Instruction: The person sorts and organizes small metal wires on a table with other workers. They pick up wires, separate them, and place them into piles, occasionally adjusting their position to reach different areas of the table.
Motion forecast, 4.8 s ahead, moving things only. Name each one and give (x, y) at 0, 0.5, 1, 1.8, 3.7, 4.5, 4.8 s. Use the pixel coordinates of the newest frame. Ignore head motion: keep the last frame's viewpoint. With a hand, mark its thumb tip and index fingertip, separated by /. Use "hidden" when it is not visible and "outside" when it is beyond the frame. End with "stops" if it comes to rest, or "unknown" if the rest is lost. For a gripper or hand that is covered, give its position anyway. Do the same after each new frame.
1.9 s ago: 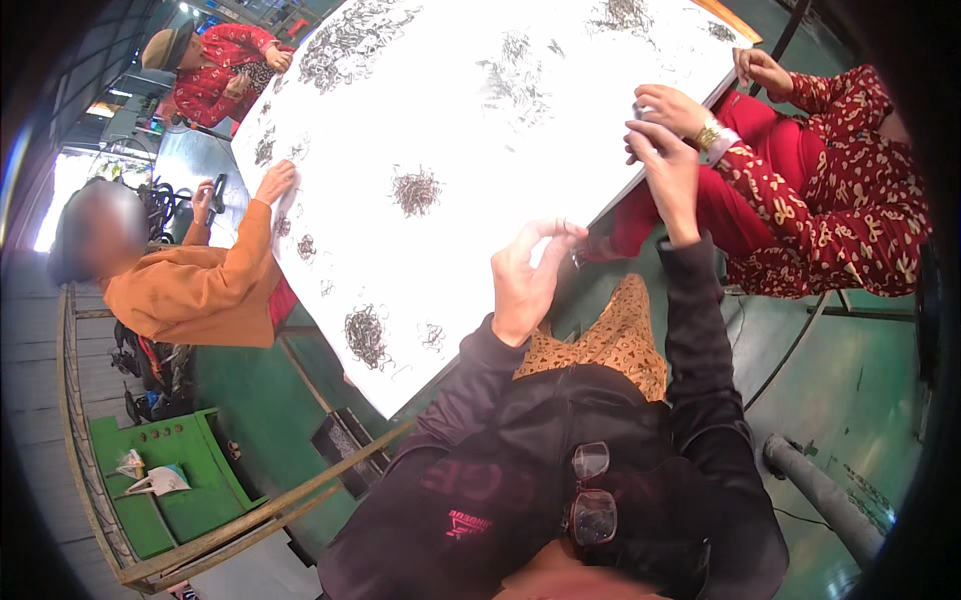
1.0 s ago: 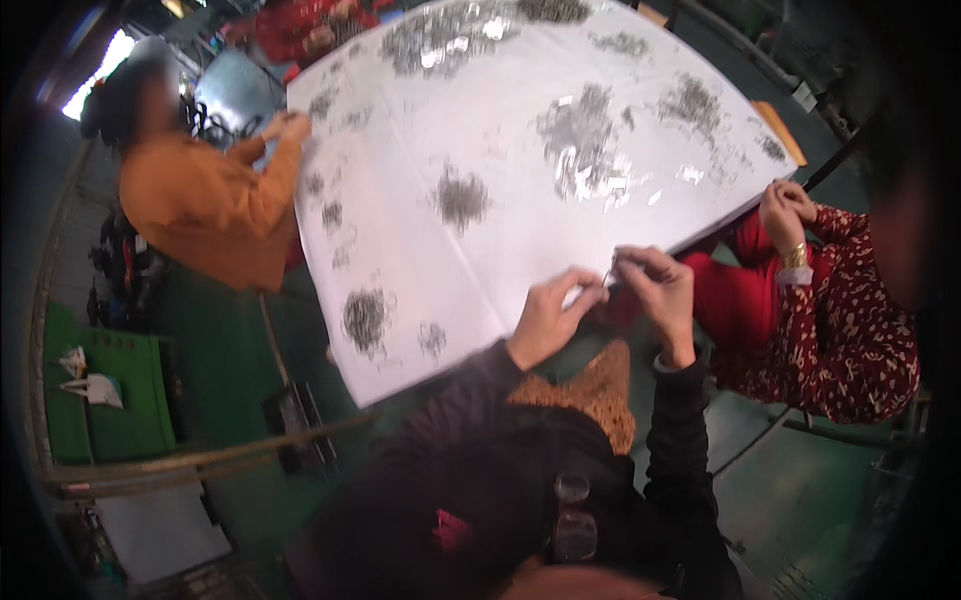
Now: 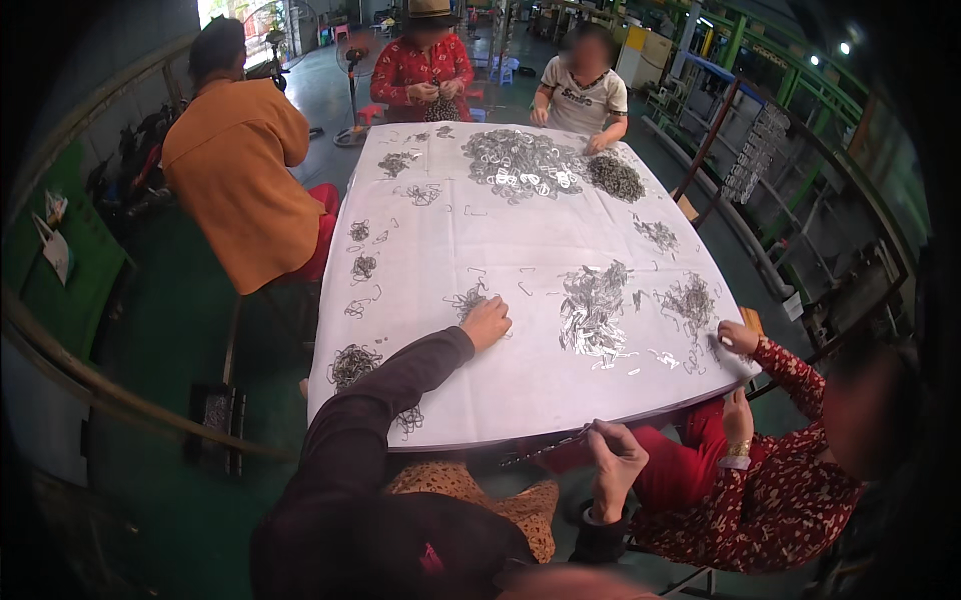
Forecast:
chain of wire hooks and metal strips: (556, 444) (555, 454) (574, 457) hidden hidden hidden hidden
left hand: (504, 325)/(501, 324) (511, 334)/(503, 332) (610, 435)/(615, 423) (650, 495)/(656, 497) (581, 467)/(578, 461) (478, 346)/(478, 344) (496, 387)/(498, 385)
right hand: (592, 433)/(594, 425) (596, 438)/(598, 433) (611, 439)/(617, 425) unknown

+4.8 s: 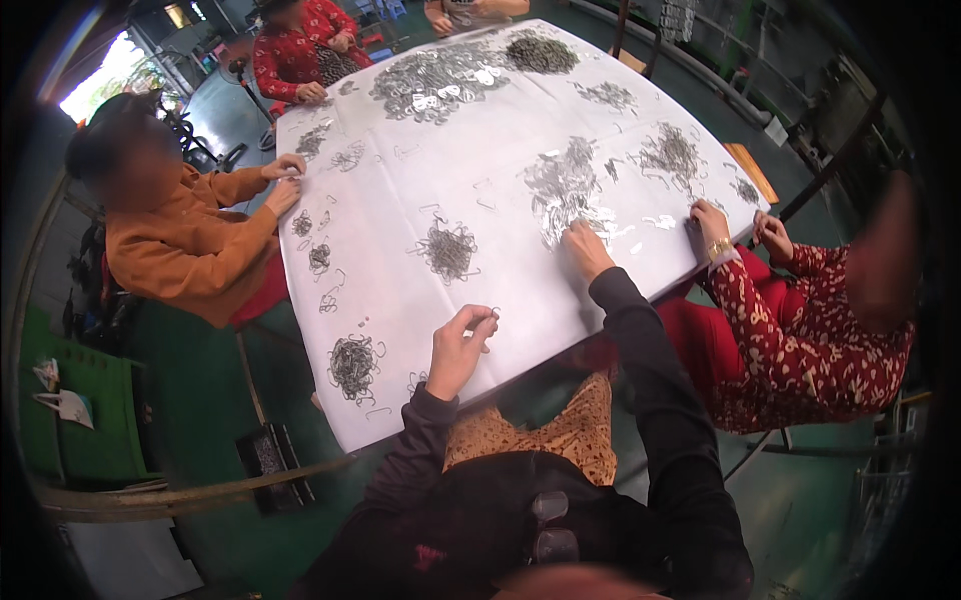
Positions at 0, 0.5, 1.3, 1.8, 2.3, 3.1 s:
chain of wire hooks and metal strips: (494, 312) (554, 325) (546, 332) (560, 343) (601, 335) (603, 342)
left hand: (491, 320)/(493, 317) (555, 327)/(555, 324) (543, 323)/(545, 322) (556, 341)/(560, 339) (592, 348)/(590, 342) (565, 342)/(556, 310)
right hand: (575, 242)/(570, 240) (558, 334)/(555, 323) (596, 263)/(586, 249) (589, 265)/(588, 264) (607, 335)/(609, 320) (611, 339)/(619, 322)

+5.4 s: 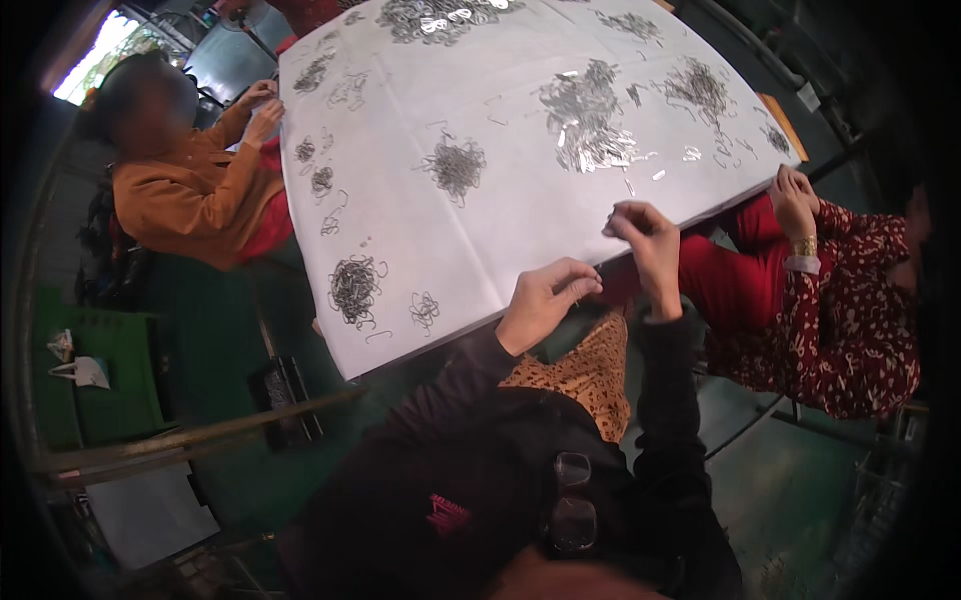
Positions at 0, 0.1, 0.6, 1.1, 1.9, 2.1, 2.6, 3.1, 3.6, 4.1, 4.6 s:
chain of wire hooks and metal strips: (598, 276) (607, 275) (612, 270) (612, 283) (612, 284) (616, 292) (608, 283) (601, 274) (600, 260) (603, 257) (614, 264)
left hand: (591, 283)/(592, 281) (599, 280)/(600, 279) (588, 264)/(584, 252) (486, 172)/(482, 173) (594, 238)/(598, 239) (617, 271)/(620, 272) (609, 270)/(606, 266) (596, 269)/(596, 266) (595, 262)/(595, 257) (596, 264)/(593, 255) (500, 121)/(504, 115)
right hand: (618, 209)/(617, 198) (620, 255)/(619, 241) (626, 268)/(628, 259) (630, 269)/(631, 262) (631, 280)/(633, 268) (629, 284)/(630, 271) (620, 289)/(621, 273) (630, 171)/(628, 172) (619, 220)/(618, 208) (614, 245)/(615, 230) (629, 254)/(629, 244)

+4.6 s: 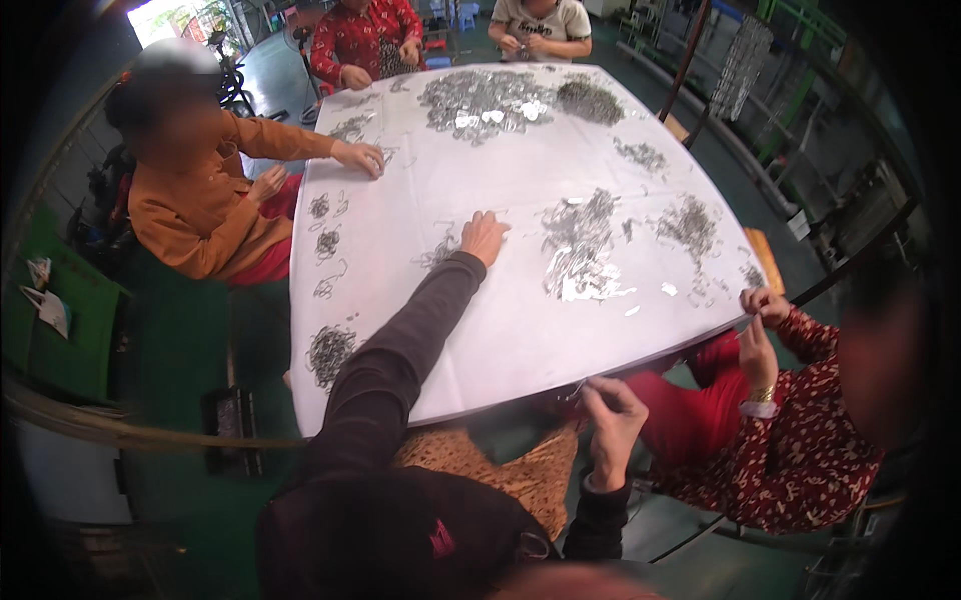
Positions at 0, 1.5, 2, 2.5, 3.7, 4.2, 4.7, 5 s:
chain of wire hooks and metal strips: (572, 394) (569, 399) (550, 412) (554, 412) (566, 394) (562, 409) (562, 409) (557, 415)
left hand: (501, 239)/(506, 233) (567, 392)/(573, 393) (560, 398)/(567, 395) (563, 406)/(567, 401) (505, 290)/(501, 281) (464, 249)/(459, 248) (529, 329)/(530, 327) (576, 395)/(580, 394)
right hand: (587, 388)/(589, 379) (619, 369)/(621, 357) (601, 297)/(598, 294) (594, 312)/(596, 305) (592, 385)/(597, 375) (591, 398)/(595, 387) (583, 404)/(585, 394) (582, 405)/(583, 395)

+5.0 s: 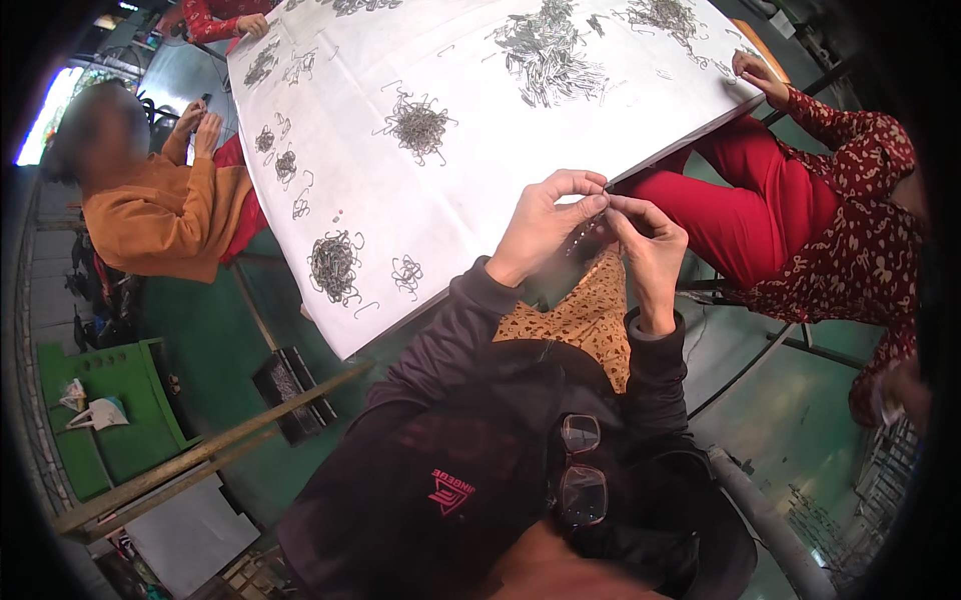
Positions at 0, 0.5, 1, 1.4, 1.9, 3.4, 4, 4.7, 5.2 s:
chain of wire hooks and metal strips: (587, 229) (598, 205) (559, 227) (563, 228) (592, 212) (568, 247) (586, 237) (570, 242) (576, 234)
left hand: (600, 198)/(605, 197) (591, 202)/(594, 197) (560, 218)/(565, 215) (566, 220)/(567, 215) (587, 209)/(587, 203) (418, 129)/(414, 123) (581, 225)/(580, 217) (571, 232)/(569, 225) (574, 230)/(572, 222)
right hand: (612, 211)/(609, 199) (619, 195)/(620, 178) (550, 94)/(545, 93) (568, 108)/(563, 101) (603, 183)/(601, 161) (593, 225)/(591, 212) (593, 224)/(592, 211) (567, 118)/(562, 110) (585, 128)/(583, 122)

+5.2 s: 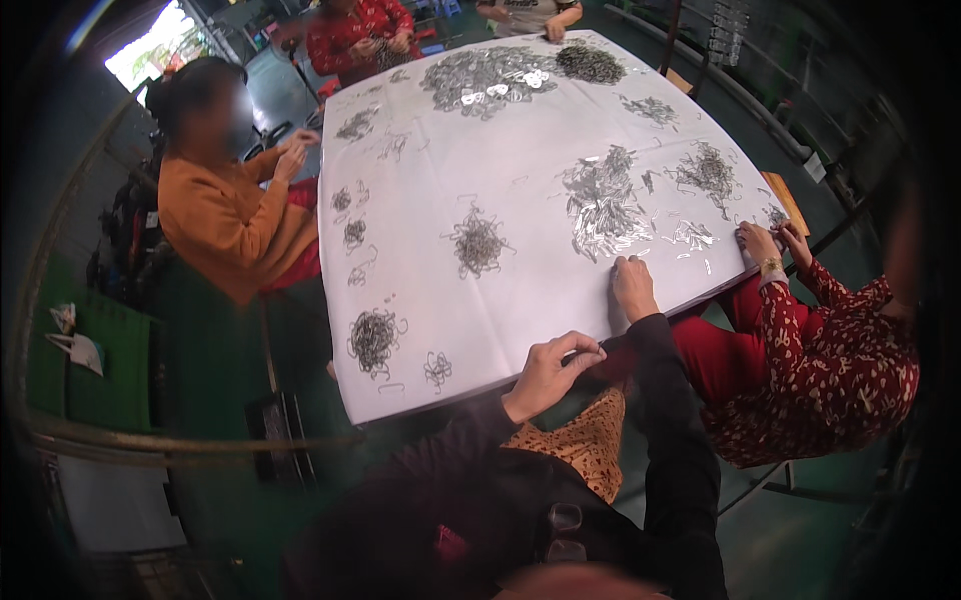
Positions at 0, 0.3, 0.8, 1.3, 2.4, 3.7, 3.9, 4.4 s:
chain of wire hooks and metal strips: (598, 360) (599, 364) (615, 347) (623, 352) (593, 369) (604, 348) (596, 348) (575, 347)
left hand: (597, 356)/(596, 350) (600, 359)/(599, 353) (608, 360)/(608, 352) (613, 361)/(612, 351) (457, 240)/(460, 239) (603, 341)/(604, 338) (590, 340)/(592, 336) (577, 337)/(576, 333)
right hand: (620, 274)/(619, 269) (625, 285)/(624, 279) (630, 331)/(631, 318) (634, 342)/(635, 332) (622, 344)/(621, 334) (654, 263)/(648, 255) (599, 240)/(598, 239) (599, 264)/(599, 258)

